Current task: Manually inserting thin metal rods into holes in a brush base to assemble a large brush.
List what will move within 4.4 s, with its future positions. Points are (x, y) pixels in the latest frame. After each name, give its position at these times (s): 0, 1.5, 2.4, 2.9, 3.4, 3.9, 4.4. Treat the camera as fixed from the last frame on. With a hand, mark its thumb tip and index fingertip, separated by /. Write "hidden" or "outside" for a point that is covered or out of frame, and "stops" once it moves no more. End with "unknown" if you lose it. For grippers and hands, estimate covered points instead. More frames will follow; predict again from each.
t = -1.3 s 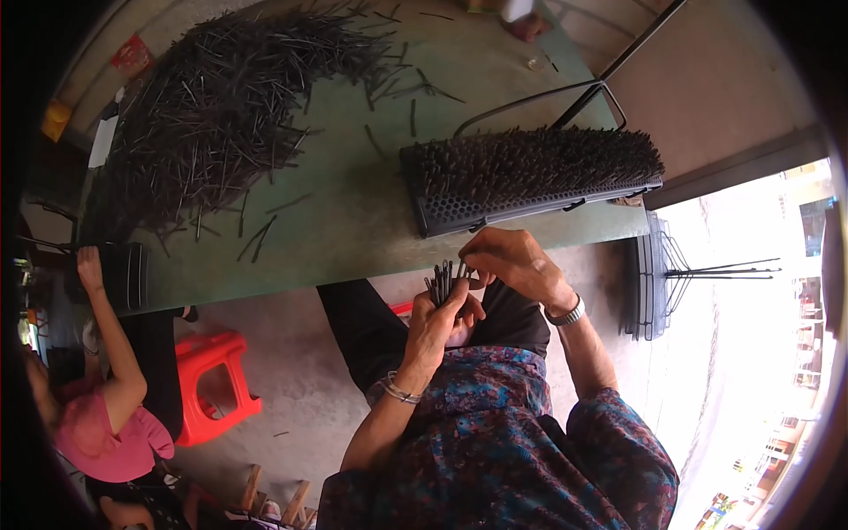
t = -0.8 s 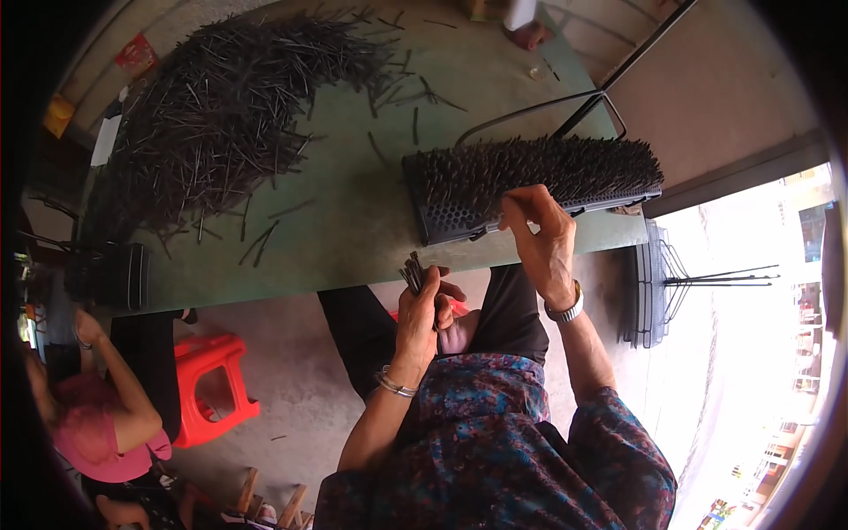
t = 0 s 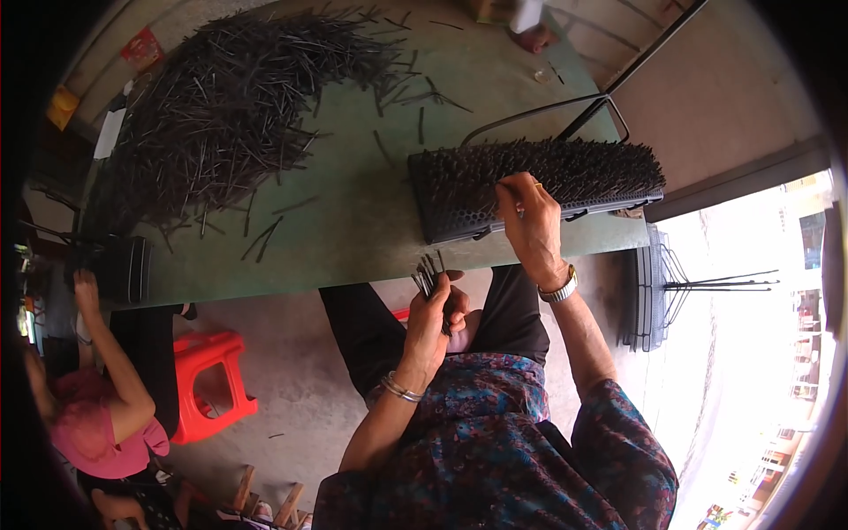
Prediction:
bundle of thin dark rods: (428, 277) (443, 289) (425, 282) (425, 284) (428, 285) stops
left hand: (443, 275)/(459, 275) (467, 283)/(481, 289) (442, 276)/(461, 277) (442, 277)/(457, 285) (447, 279)/(462, 286) (448, 277)/(466, 282) (450, 278)/(465, 277)
right hand: (502, 189)/(503, 186) (472, 267)/(468, 263) (489, 202)/(490, 195) (483, 189)/(484, 185) (475, 190)/(477, 188) (464, 193)/(466, 188) (477, 187)/(476, 178)

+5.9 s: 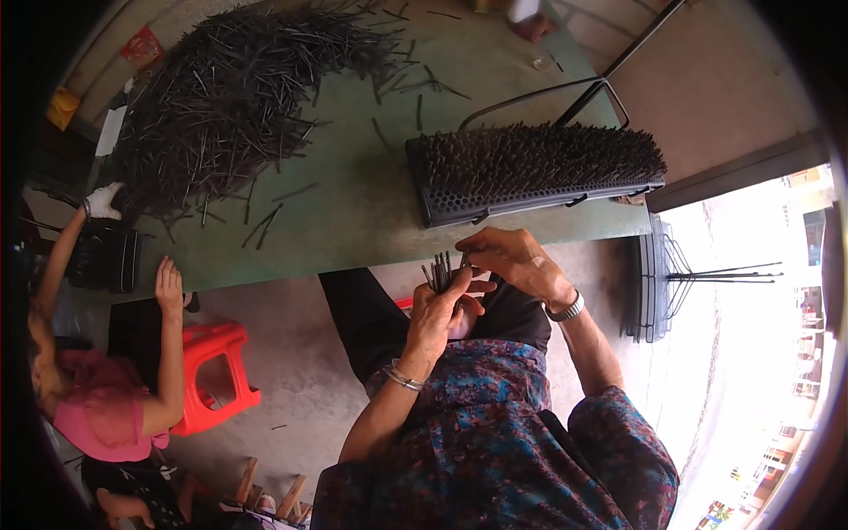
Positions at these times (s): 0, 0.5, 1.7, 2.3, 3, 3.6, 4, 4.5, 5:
bundle of thin dark rods: (441, 274) (433, 270) (423, 272) (423, 266) (423, 267) (426, 266) (429, 266) (431, 273) (419, 269)
left hand: (465, 268)/(480, 274) (458, 262)/(473, 266) (439, 262)/(462, 269) (435, 260)/(453, 279) (437, 258)/(454, 269) (438, 260)/(461, 269) (442, 261)/(463, 275) (446, 263)/(474, 274) (439, 262)/(453, 262)
right hand: (474, 258)/(464, 248) (473, 251)/(470, 249) (485, 173)/(486, 165) (463, 177)/(463, 171) (462, 183)/(463, 176) (468, 174)/(467, 162) (443, 256)/(436, 241) (453, 239)/(447, 243) (480, 199)/(474, 197)

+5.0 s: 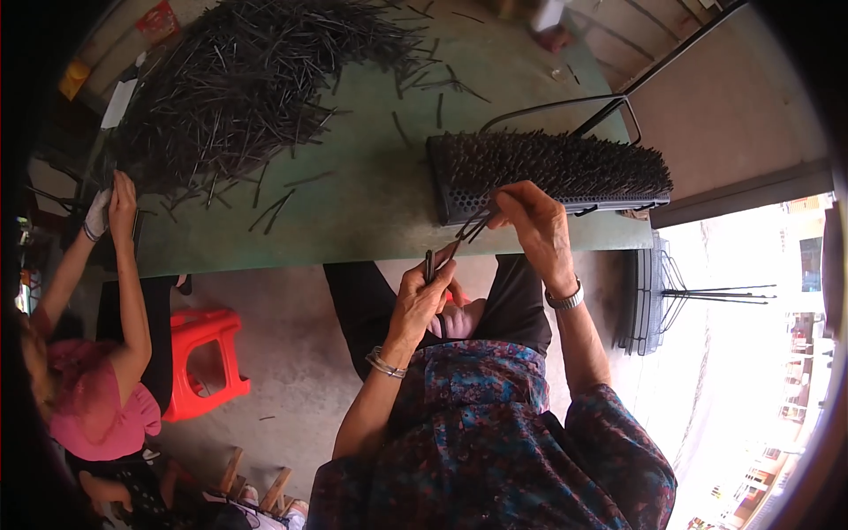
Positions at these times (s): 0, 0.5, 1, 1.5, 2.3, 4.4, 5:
bundle of thin dark rods: (431, 266) (432, 271) (429, 274) (429, 273) (433, 267) (450, 264) (457, 261)
left hand: (452, 260)/(465, 261) (454, 268)/(466, 279) (447, 269)/(461, 280) (447, 268)/(462, 278) (450, 260)/(465, 266) (461, 260)/(476, 265) (466, 261)/(482, 262)
right hand: (499, 201)/(492, 199) (498, 172)/(495, 167) (498, 178)/(497, 170) (475, 184)/(473, 173) (477, 180)/(478, 173) (491, 202)/(491, 192) (520, 191)/(521, 185)

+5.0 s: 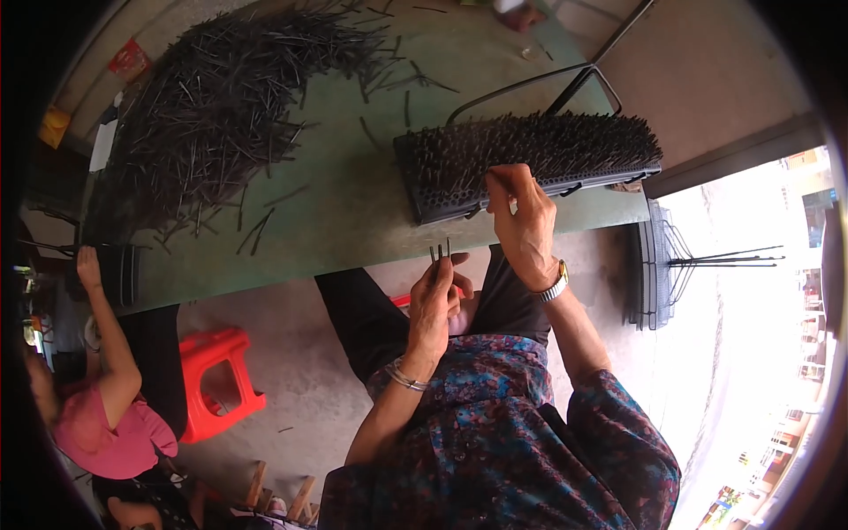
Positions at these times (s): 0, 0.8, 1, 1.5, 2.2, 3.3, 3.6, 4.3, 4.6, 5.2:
left hand: (446, 259)/(465, 258) (448, 257)/(468, 255) (450, 258)/(472, 260) (451, 260)/(475, 270) (462, 259)/(481, 264) (443, 246)/(448, 237) (439, 256)/(455, 255) (352, 227)/(351, 227) (276, 186)/(280, 144) (276, 148)/(280, 138)
right hand: (492, 181)/(492, 175) (483, 219)/(485, 214) (502, 170)/(505, 167) (471, 178)/(472, 170) (471, 246)/(472, 237) (471, 192)/(475, 182) (451, 172)/(454, 163) (435, 173)/(443, 168) (428, 174)/(441, 171) (436, 182)/(439, 173)

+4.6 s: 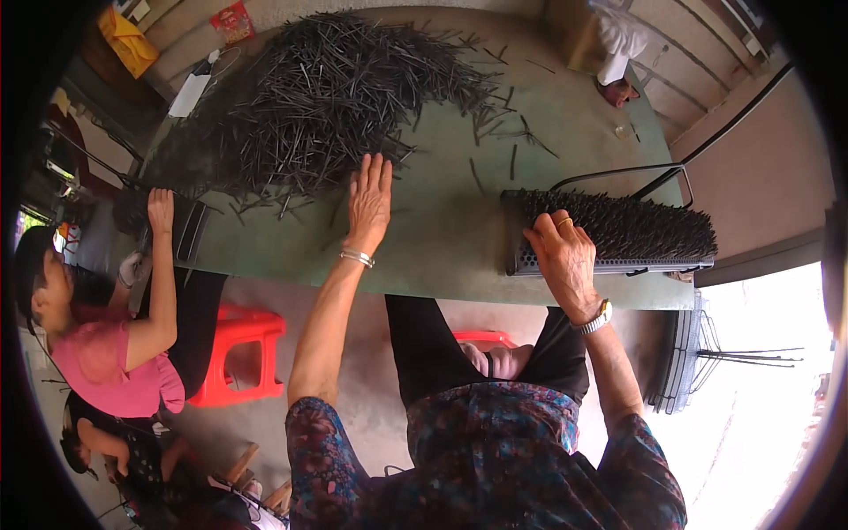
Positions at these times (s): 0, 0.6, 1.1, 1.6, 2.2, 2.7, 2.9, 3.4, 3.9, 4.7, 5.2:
bundle of thin dark rods: hidden hidden (401, 157) (419, 160) (413, 145) (420, 165) (426, 183) (438, 201) (445, 212) (471, 265) (480, 286)
left hand: (371, 196)/(387, 159) (377, 159)/(383, 151) (385, 162)/(390, 156) (410, 168)/(412, 165) (432, 145)/(414, 156) (436, 167)/(428, 173) (441, 181)/(433, 191) (456, 192)/(447, 205) (460, 206)/(453, 217) (485, 251)/(495, 259) (498, 278)/(510, 287)

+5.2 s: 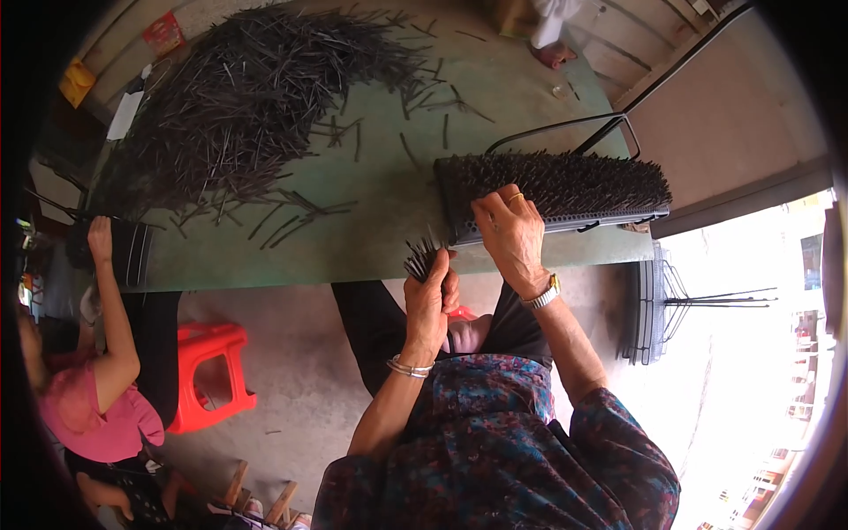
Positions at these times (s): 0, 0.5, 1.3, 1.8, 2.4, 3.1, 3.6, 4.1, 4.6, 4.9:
bundle of thin dark rods: (424, 261) (439, 270) (437, 273) (441, 278) (450, 281) (451, 280) (457, 284) (428, 280) (436, 287) (439, 289)
left hand: (442, 250)/(456, 257) (465, 260)/(473, 277) (451, 266)/(467, 273) (458, 272)/(474, 281) (466, 276)/(484, 280) (465, 275)/(480, 284) (473, 277)/(493, 288) (442, 271)/(458, 280) (450, 279)/(466, 283) (454, 278)/(472, 281)
right hand: (477, 207)/(483, 203) (471, 250)/(470, 247) (499, 208)/(500, 204) (485, 209)/(484, 196) (487, 238)/(495, 223) (492, 221)/(496, 211) (479, 266)/(476, 264) (498, 213)/(503, 208) (482, 211)/(486, 206) (482, 219)/(485, 202)

